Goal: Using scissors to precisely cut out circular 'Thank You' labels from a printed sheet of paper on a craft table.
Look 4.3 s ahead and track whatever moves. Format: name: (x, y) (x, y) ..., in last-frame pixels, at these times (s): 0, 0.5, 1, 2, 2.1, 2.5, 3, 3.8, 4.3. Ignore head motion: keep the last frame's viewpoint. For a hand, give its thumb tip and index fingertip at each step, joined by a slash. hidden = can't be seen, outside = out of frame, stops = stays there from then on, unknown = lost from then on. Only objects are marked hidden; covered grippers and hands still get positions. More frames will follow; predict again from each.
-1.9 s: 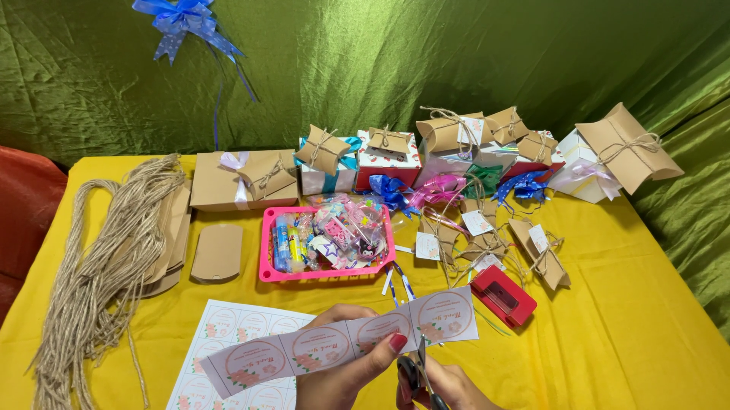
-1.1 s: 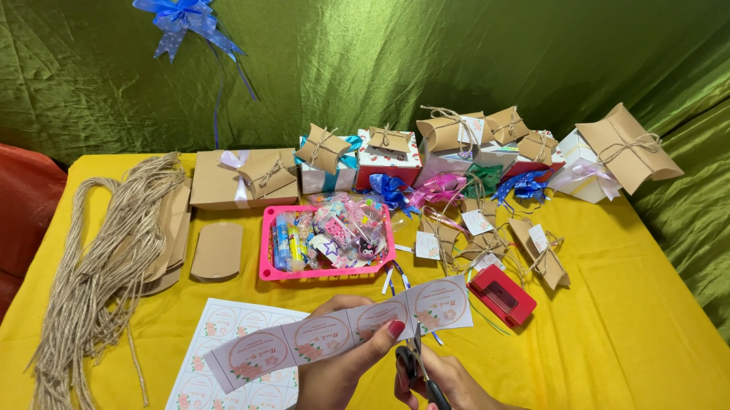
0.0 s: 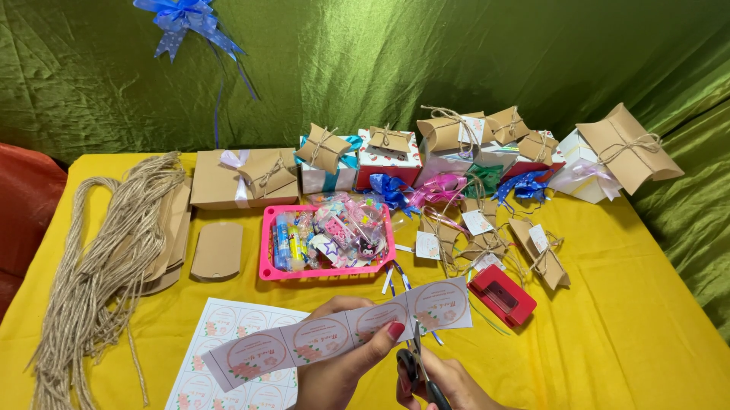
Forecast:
black-handled scissors: (417, 364) (416, 364) (415, 360) (419, 358) (420, 359) (422, 356) (422, 356) (426, 355) (428, 354)
left hand: (397, 326)/(378, 318) (394, 325)/(372, 318) (391, 323)/(367, 312) (396, 324)/(374, 314) (397, 325)/(377, 316) (401, 325)/(382, 320) (401, 325)/(385, 318) (407, 329)/(390, 315) (409, 331)/(394, 318)
right hand: (405, 401)/(406, 390) (411, 393)/(406, 388) (416, 394)/(409, 386) (417, 388)/(410, 380) (419, 390)/(411, 380) (422, 386)/(412, 380) (421, 384)/(415, 383) (430, 386)/(413, 380) (430, 383)/(398, 350)

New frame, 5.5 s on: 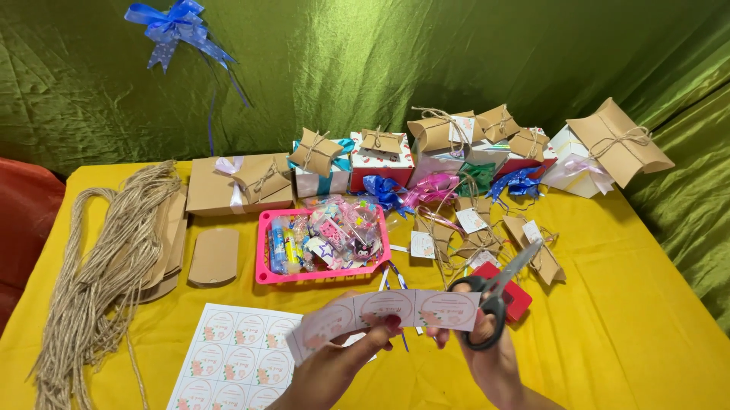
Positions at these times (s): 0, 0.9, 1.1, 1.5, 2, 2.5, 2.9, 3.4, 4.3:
black-handled scissors: (493, 292) (409, 363) stops
strip of Thank You labels: (382, 312) (370, 318) (368, 321) (369, 322) (370, 327) (367, 327) (369, 326) (364, 329) (364, 335)
left hand: (392, 322)/(397, 325) (389, 324)/(394, 318) (391, 328)/(387, 331) (392, 330)/(388, 326) (391, 334)/(396, 322) (389, 330)/(392, 338) (392, 336)/(404, 322) (384, 335)/(382, 324) (386, 336)/(356, 349)
right hand: (477, 315)/(446, 309) (392, 401)/(398, 391) (392, 392)/(395, 388) (391, 394)/(403, 391) (391, 402)/(398, 393) (396, 401)/(399, 395) (398, 401)/(403, 396) (399, 400)/(404, 394) (413, 399)/(414, 396)

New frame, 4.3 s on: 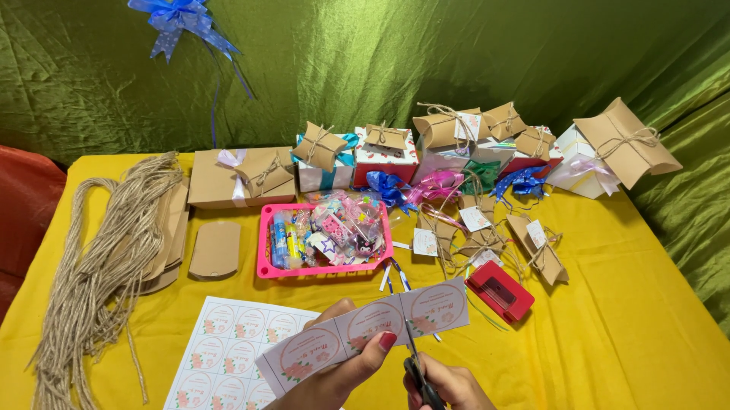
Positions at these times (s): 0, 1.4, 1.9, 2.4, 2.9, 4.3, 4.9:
black-handled scissors: (416, 366) (418, 361) (420, 360) (423, 360) (423, 359) (428, 357) (421, 320)
strip of Thank You labels: (367, 334) (372, 334) (375, 336) (380, 338) (379, 338) (385, 337) (352, 279)
left hand: (390, 335)/(360, 347) (394, 339)/(360, 351) (398, 340)/(363, 353) (403, 342)/(369, 353) (402, 341)/(367, 353) (410, 339)/(376, 350) (381, 290)/(379, 279)
right hand: (416, 400)/(416, 396) (426, 400)/(415, 388) (425, 399)/(412, 386) (430, 400)/(409, 383) (422, 393)/(416, 386) (418, 377)/(421, 380) (425, 334)/(418, 352)

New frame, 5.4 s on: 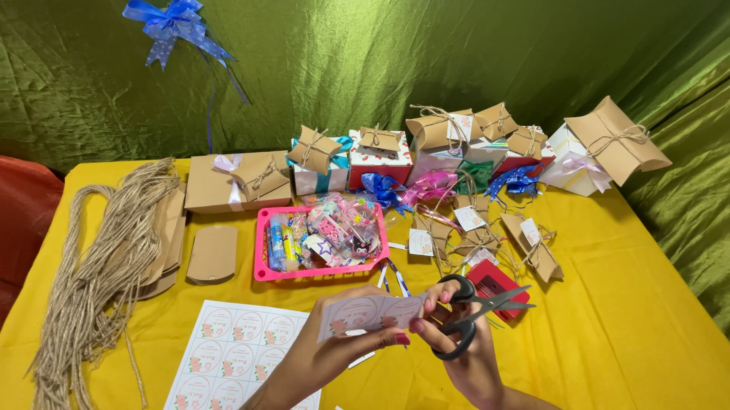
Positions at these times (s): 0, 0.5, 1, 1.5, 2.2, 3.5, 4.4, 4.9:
black-handled scissors: (479, 309) (424, 339) (396, 362) (402, 360) (405, 364) (404, 363) stops
strip of Thank You labels: (374, 314) (371, 293) (378, 302) (386, 315) (388, 317) (387, 318) (382, 314) (379, 311)
left hand: (409, 333)/(396, 320) (361, 309)/(353, 303) (376, 315)/(350, 326) (381, 325)/(351, 340) (383, 331)/(354, 345) (383, 332)/(352, 347) (380, 330)/(352, 342) (380, 329)/(356, 338)
right hand: (417, 322)/(444, 305) (410, 378)/(394, 355) (399, 396)/(389, 388) (397, 395)/(401, 388) (391, 401)/(401, 390) (390, 402)/(402, 391) (409, 401)/(401, 391) (402, 394)/(405, 391)

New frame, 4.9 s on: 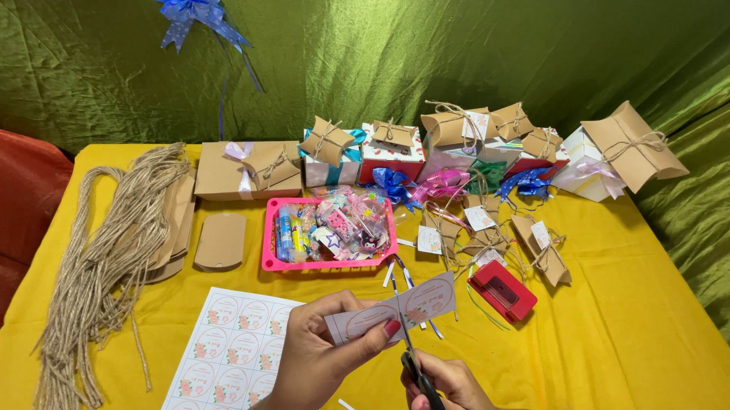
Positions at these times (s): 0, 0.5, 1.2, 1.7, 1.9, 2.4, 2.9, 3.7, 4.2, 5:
black-handled scissors: (412, 358) (412, 357) (413, 358) (416, 357) (417, 357) (417, 359) (419, 361) (418, 361) (418, 359) (411, 327)
strip of Thank You labels: (394, 310) (394, 309) (396, 311) (402, 315) (404, 317) (402, 319) (408, 325) (406, 325) (408, 329) (402, 296)
left hand: (394, 328)/(369, 336) (394, 326)/(366, 335) (396, 330)/(370, 338) (402, 334)/(372, 344) (402, 334)/(369, 345) (400, 334)/(367, 344) (405, 340)/(379, 348) (406, 341)/(376, 352) (407, 341)/(375, 351) (400, 304)/(384, 307)
right hand: (411, 394)/(413, 391) (415, 394)/(413, 390) (410, 394)/(407, 387) (421, 397)/(393, 373) (419, 394)/(398, 379) (418, 395)/(395, 374) (420, 396)/(395, 375) (421, 397)/(401, 384) (419, 398)/(405, 386) (408, 348)/(412, 362)

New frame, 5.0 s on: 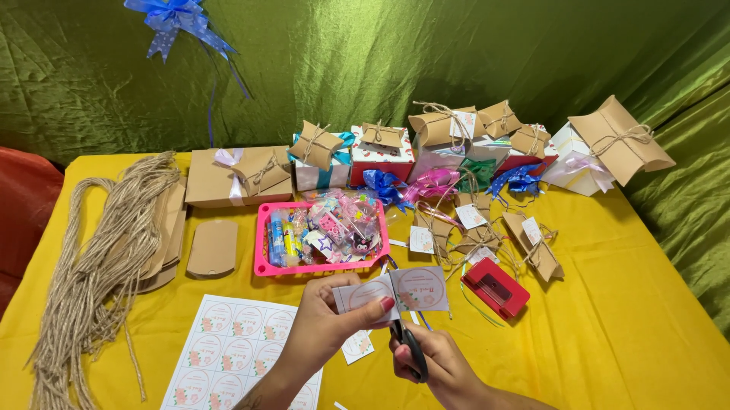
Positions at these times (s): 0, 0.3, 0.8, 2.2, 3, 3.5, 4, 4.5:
black-handled scissors: (401, 326) (398, 312) (433, 300) (407, 362) (413, 363) stops
strip of Thank You labels: (390, 295) (385, 281) (364, 286) (373, 313) (382, 320) stops
left hand: (389, 303)/(373, 307) (382, 289)/(377, 286) (361, 300)/(330, 309) (388, 328)/(387, 304) (400, 342)/(394, 309) (401, 340)/(395, 311) stops
right hand: (398, 347)/(404, 360) (403, 328)/(400, 350) (403, 320)/(412, 318) (404, 405)/(392, 392) (409, 404)/(403, 395) (410, 402)/(403, 395) (407, 402)/(406, 399) (402, 396)/(406, 399)

